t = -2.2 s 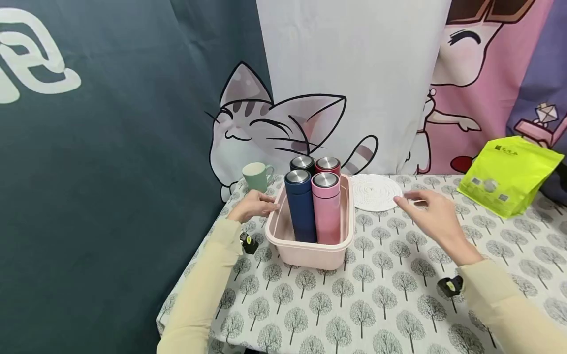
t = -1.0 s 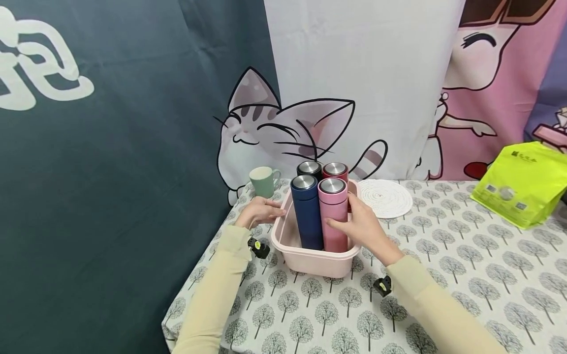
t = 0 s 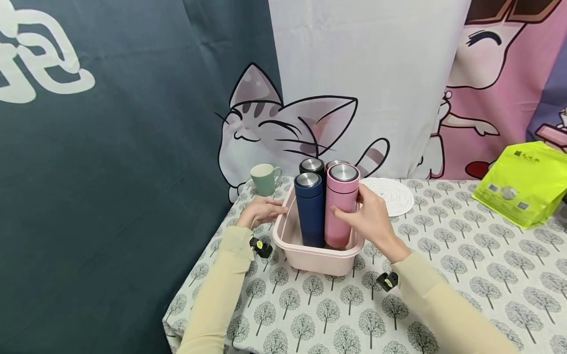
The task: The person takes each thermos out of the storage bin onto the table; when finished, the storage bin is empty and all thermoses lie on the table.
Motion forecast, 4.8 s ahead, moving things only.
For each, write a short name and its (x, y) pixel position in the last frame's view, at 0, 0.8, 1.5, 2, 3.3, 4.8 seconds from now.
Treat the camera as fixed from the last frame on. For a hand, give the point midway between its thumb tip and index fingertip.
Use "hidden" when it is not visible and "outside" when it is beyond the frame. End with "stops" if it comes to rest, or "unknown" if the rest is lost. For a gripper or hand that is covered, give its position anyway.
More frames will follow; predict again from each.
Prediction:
pink thermos: (340, 206) (358, 186) (397, 170) (406, 179) (396, 197) (398, 195)
right hand: (339, 200) (360, 184) (397, 169) (407, 177) (397, 189) (407, 199)

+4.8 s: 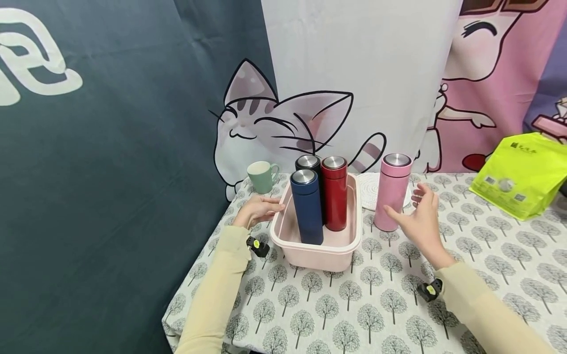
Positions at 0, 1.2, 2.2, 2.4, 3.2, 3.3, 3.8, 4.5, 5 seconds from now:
red thermos: (335, 194) (335, 194) (339, 194) (340, 195) (348, 177) (349, 173) (353, 161) (370, 151) (385, 157)
right hand: (404, 195) (352, 191) (334, 185) (335, 186) (346, 171) (348, 167) (355, 156) (373, 149) (388, 154)

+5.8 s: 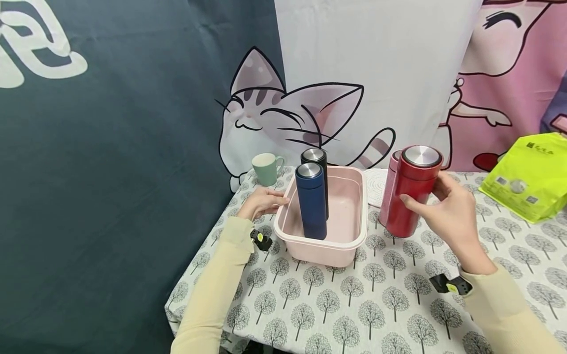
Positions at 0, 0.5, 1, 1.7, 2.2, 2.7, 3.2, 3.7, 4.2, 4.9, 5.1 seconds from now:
red thermos: (412, 192) (432, 195) (447, 196) (457, 196) (456, 197) (458, 201) stops
right hand: (412, 185) (429, 188) (439, 190) (450, 190) (450, 190) (452, 190) (470, 194) (467, 196) (448, 195) (415, 187) (403, 187)

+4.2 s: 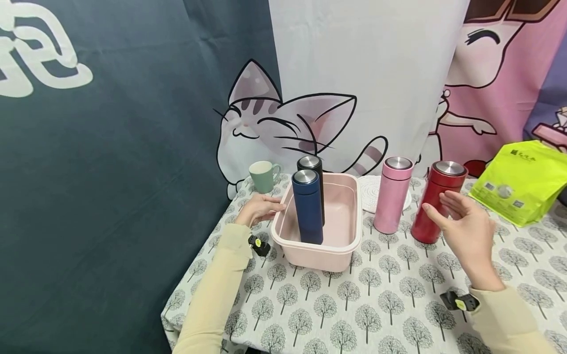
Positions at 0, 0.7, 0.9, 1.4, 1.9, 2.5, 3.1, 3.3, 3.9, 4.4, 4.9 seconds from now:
right hand: (437, 198) (407, 190) (395, 191) (370, 194) (348, 197) (326, 199) (310, 201) (309, 202) (308, 204) (310, 206) (315, 205)

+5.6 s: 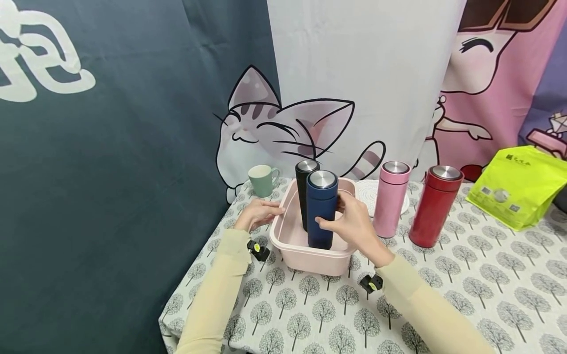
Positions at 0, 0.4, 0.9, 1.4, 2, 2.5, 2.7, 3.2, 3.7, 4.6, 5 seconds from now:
dark blue thermos: (321, 209) (325, 208) (335, 199) (355, 184) (375, 180) (388, 179) (394, 181) (404, 193) (410, 209) (438, 222) (453, 220)
right hand: (322, 209) (326, 207) (337, 200) (358, 187) (377, 184) (390, 183) (396, 185) (404, 197) (412, 213) (441, 223) (456, 220)

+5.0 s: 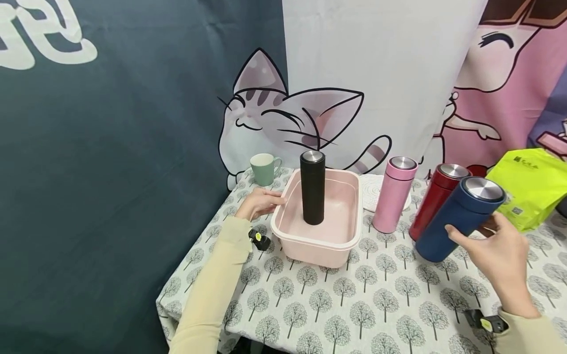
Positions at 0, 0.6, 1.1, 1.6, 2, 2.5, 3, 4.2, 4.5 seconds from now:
dark blue thermos: (458, 220) (486, 214) (494, 212) (495, 214) (498, 214) stops
right hand: (461, 220) (489, 215) (499, 214) (500, 215) (502, 215) (514, 211) (521, 212) (437, 199) (414, 191)

